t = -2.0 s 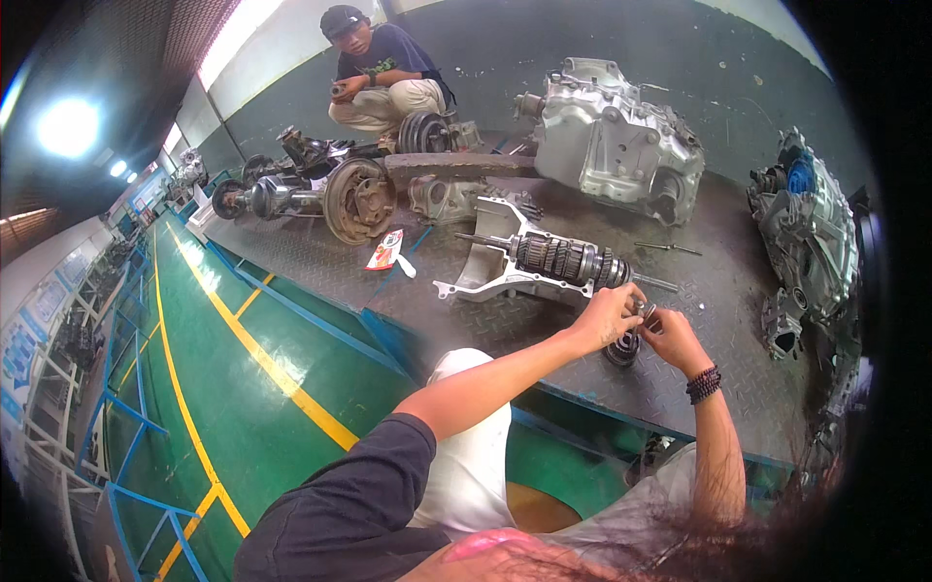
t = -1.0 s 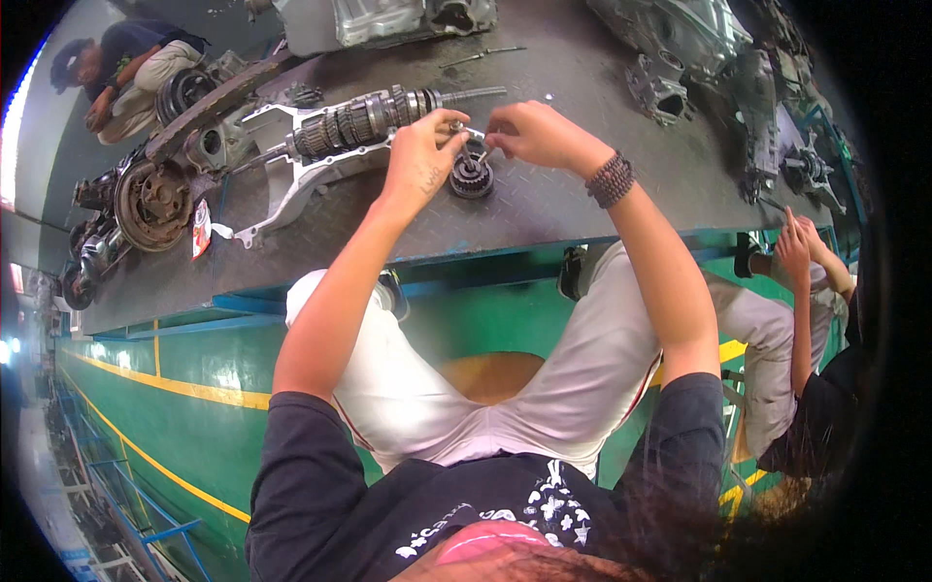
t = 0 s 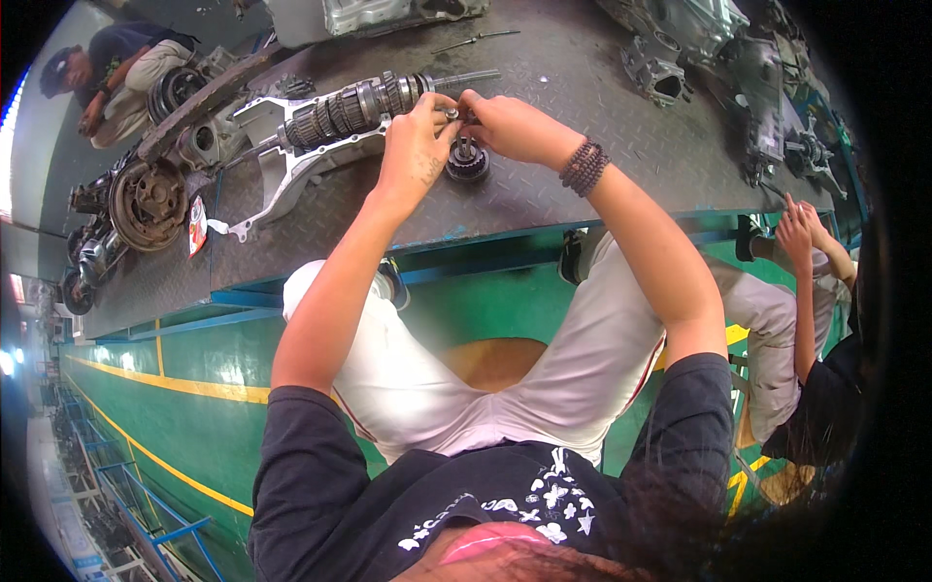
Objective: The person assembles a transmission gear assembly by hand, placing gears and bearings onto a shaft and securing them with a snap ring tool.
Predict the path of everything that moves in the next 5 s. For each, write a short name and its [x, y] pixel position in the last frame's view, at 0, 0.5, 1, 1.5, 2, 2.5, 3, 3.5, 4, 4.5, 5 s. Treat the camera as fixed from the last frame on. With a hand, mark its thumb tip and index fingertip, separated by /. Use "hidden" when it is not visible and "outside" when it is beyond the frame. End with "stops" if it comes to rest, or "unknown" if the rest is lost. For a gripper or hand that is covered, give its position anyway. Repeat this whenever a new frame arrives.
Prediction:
left hand: [455, 125]/[448, 107] [461, 135]/[451, 121] [460, 143]/[454, 120] [462, 135]/[452, 126] [461, 135]/[452, 119] [466, 135]/[453, 119] [475, 148]/[471, 126] [474, 150]/[467, 121] [466, 137]/[460, 111] [474, 138]/[467, 105] [467, 144]/[463, 106]

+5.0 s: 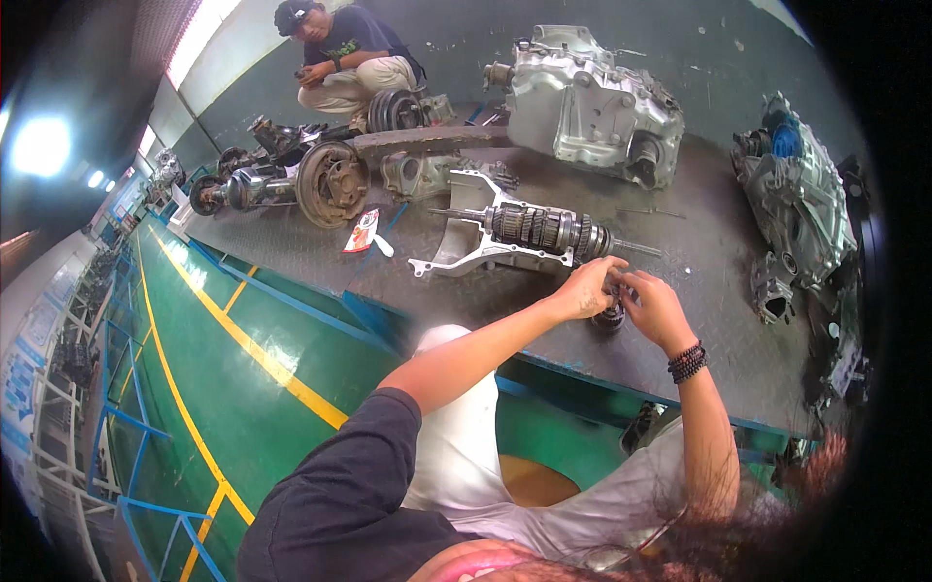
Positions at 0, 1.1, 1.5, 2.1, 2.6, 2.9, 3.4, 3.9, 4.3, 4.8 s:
two-legged metal snap ring tool: [616, 288] [613, 291] [607, 288] [599, 285] [620, 292] [624, 297] [628, 303] [624, 296] stops
left hand: [612, 299]/[623, 267] [614, 313]/[618, 293] [594, 303]/[602, 295] [585, 318]/[602, 276] [594, 327]/[609, 291] [603, 329]/[616, 294] [608, 326]/[622, 289] [616, 324]/[614, 298] [621, 313]/[618, 298] [620, 313]/[620, 300]
right hand: [625, 296]/[620, 281] [622, 296]/[630, 290] [597, 302]/[604, 293] [596, 292]/[604, 287] [618, 287]/[622, 295] [629, 286]/[627, 298] [639, 285]/[632, 294] [631, 289]/[630, 285] [628, 287]/[624, 276] [632, 286]/[623, 275]

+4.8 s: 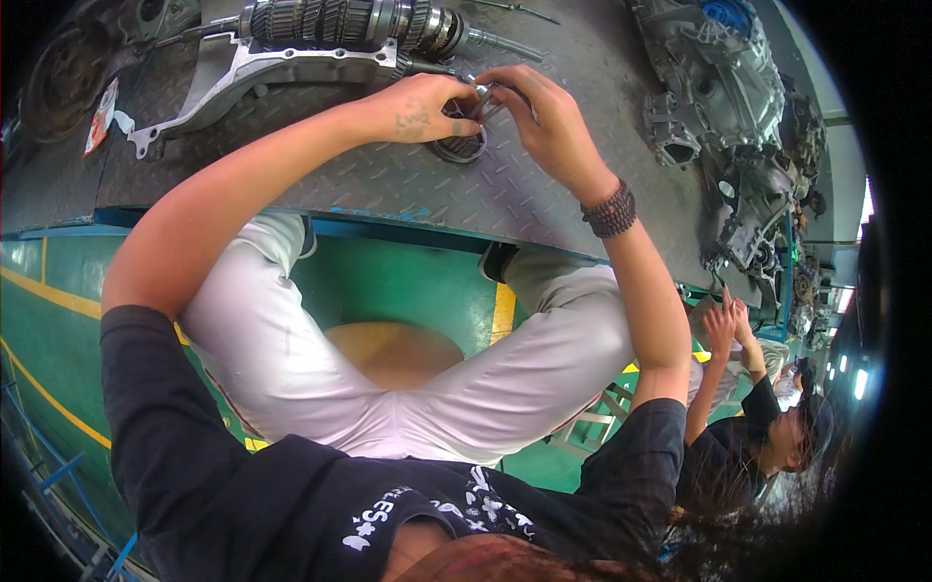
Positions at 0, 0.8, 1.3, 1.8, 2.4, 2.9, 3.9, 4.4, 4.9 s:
two-legged metal snap ring tool: [485, 100] [490, 97] [501, 84] [527, 72] [540, 72] [513, 86] [491, 108] [491, 96] [464, 107]
left hand: [478, 132]/[474, 113] [480, 128]/[476, 107] [482, 111]/[474, 98] [511, 88]/[497, 94] [528, 72]/[513, 97] [489, 105]/[476, 75] [435, 66]/[447, 21] [459, 49]/[450, 11] [454, 46]/[439, 11]
right hand: [502, 96]/[486, 80] [514, 86]/[494, 69] [533, 73]/[515, 56] [572, 67]/[561, 47] [589, 74]/[584, 49] [544, 85]/[528, 72] [510, 93]/[505, 79] [513, 79]/[505, 68] [493, 86]/[483, 82]

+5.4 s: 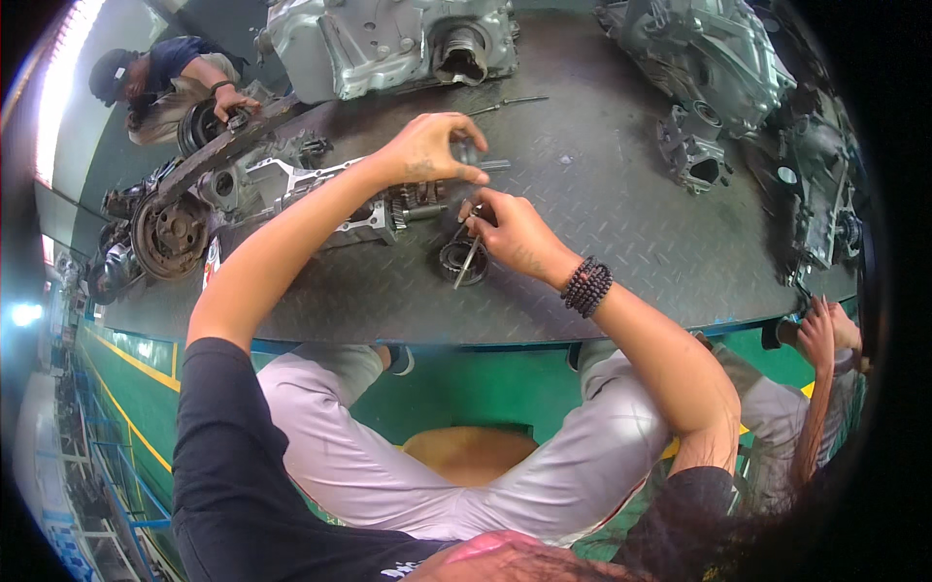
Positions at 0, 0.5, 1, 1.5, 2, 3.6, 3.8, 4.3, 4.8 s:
two-legged metal snap ring tool: [469, 247] [480, 246] [485, 246] [484, 238] [475, 222] [489, 230] stops
steel helical gear with bearing: [465, 151] [470, 55] [211, 127] [204, 109] hidden hidden hidden hidden hidden
steel helical gear with bearing: hidden hidden hidden hidden [231, 114] [358, 261] [357, 270] [328, 243] [332, 227]
left hand: [482, 179]/[476, 148] [460, 32]/[472, 45] [200, 115]/[214, 114] [201, 106]/[204, 108] [235, 107]/[223, 106] [333, 207]/[383, 234] [345, 234]/[381, 249] [286, 205]/[336, 201] [350, 260]/[312, 167]
right hand: [474, 220]/[469, 214] [490, 225]/[485, 218] [495, 228]/[489, 221] [498, 222]/[492, 215] [492, 207]/[486, 200] [499, 215]/[490, 205] stops

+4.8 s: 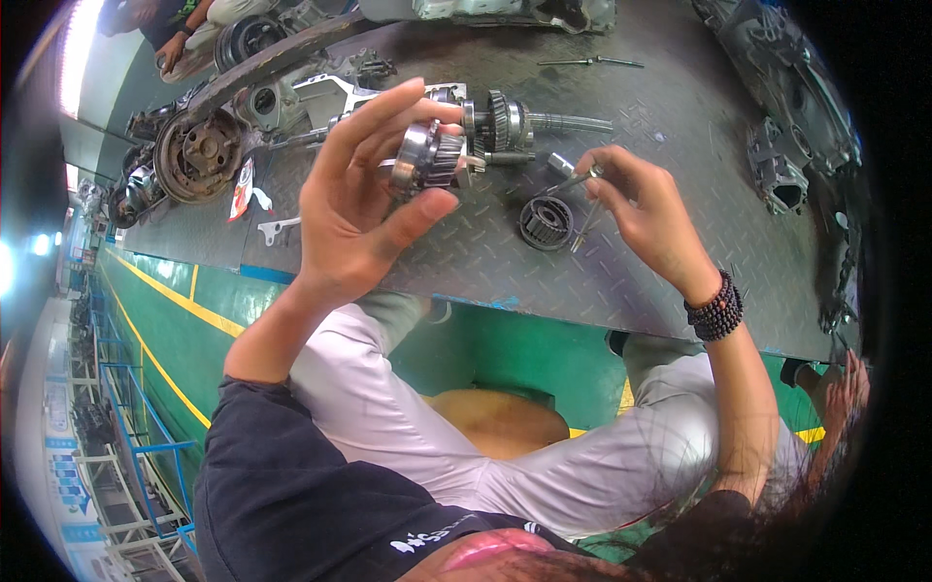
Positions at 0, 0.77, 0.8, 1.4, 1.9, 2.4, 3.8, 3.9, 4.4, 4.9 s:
two-legged metal snap ring tool: [580, 199] [574, 199] [573, 199] [572, 198] [564, 193] [557, 213] [516, 180] [511, 180] [524, 174] [529, 179]
steel helical gear with bearing: [431, 160] [461, 161] [460, 161] [422, 117] [449, 223] [423, 206] hidden hidden hidden hidden
left hand: [451, 208]/[409, 79] [482, 174]/[497, 104] [479, 171]/[498, 105] [338, 65]/[462, 63] [478, 252]/[471, 214] [440, 219]/[419, 185] [515, 182]/[519, 177] [516, 188]/[513, 189] [520, 186]/[516, 170] [528, 207]/[520, 174]
right hand: [594, 184]/[587, 169] [587, 184]/[581, 168] [587, 184]/[580, 169] [589, 184]/[582, 170] [584, 186]/[575, 174] [569, 199]/[562, 183] [523, 208]/[538, 194] [522, 210]/[536, 196] [548, 190]/[565, 220] [575, 188]/[615, 226]

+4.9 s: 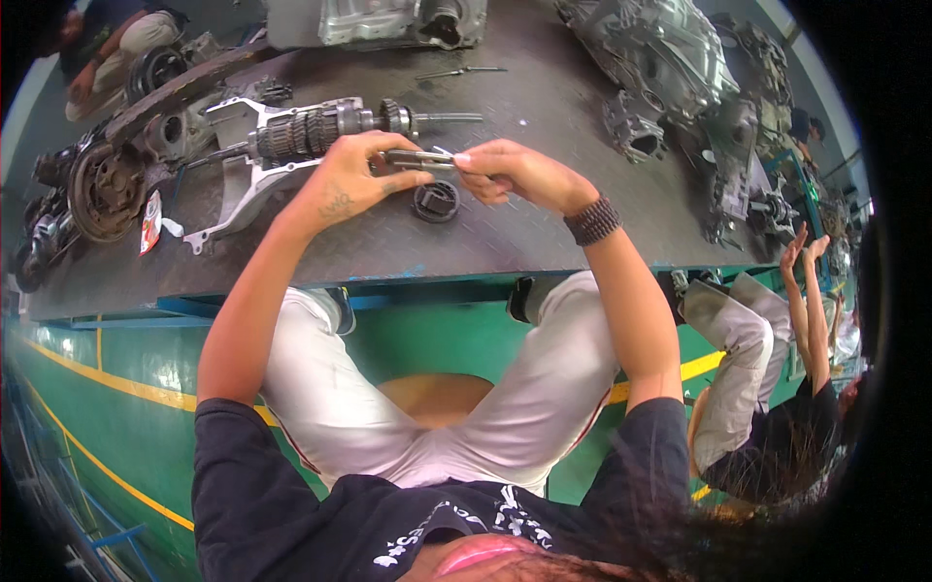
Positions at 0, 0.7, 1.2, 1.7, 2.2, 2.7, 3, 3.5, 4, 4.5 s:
two-legged metal snap ring tool: [422, 160] [428, 153] [431, 161] [466, 156] [462, 187] [452, 185] [425, 203] [419, 155] [401, 177] [422, 156]
left hand: [424, 182]/[414, 160] [430, 157]/[415, 184] [427, 157]/[423, 155] [407, 182]/[409, 165] [396, 206]/[398, 185] [402, 199]/[396, 167] [391, 216]/[424, 188] [409, 151]/[396, 188] [393, 151]/[398, 182] [418, 157]/[419, 154]
right hand: [460, 159]/[495, 183] [448, 165]/[468, 175] [445, 169]/[464, 173] [477, 157]/[494, 170] [477, 188]/[502, 203] [469, 187]/[491, 206] [437, 204]/[465, 223] [420, 146]/[429, 170] [410, 168]/[427, 174] [436, 143]/[441, 182]

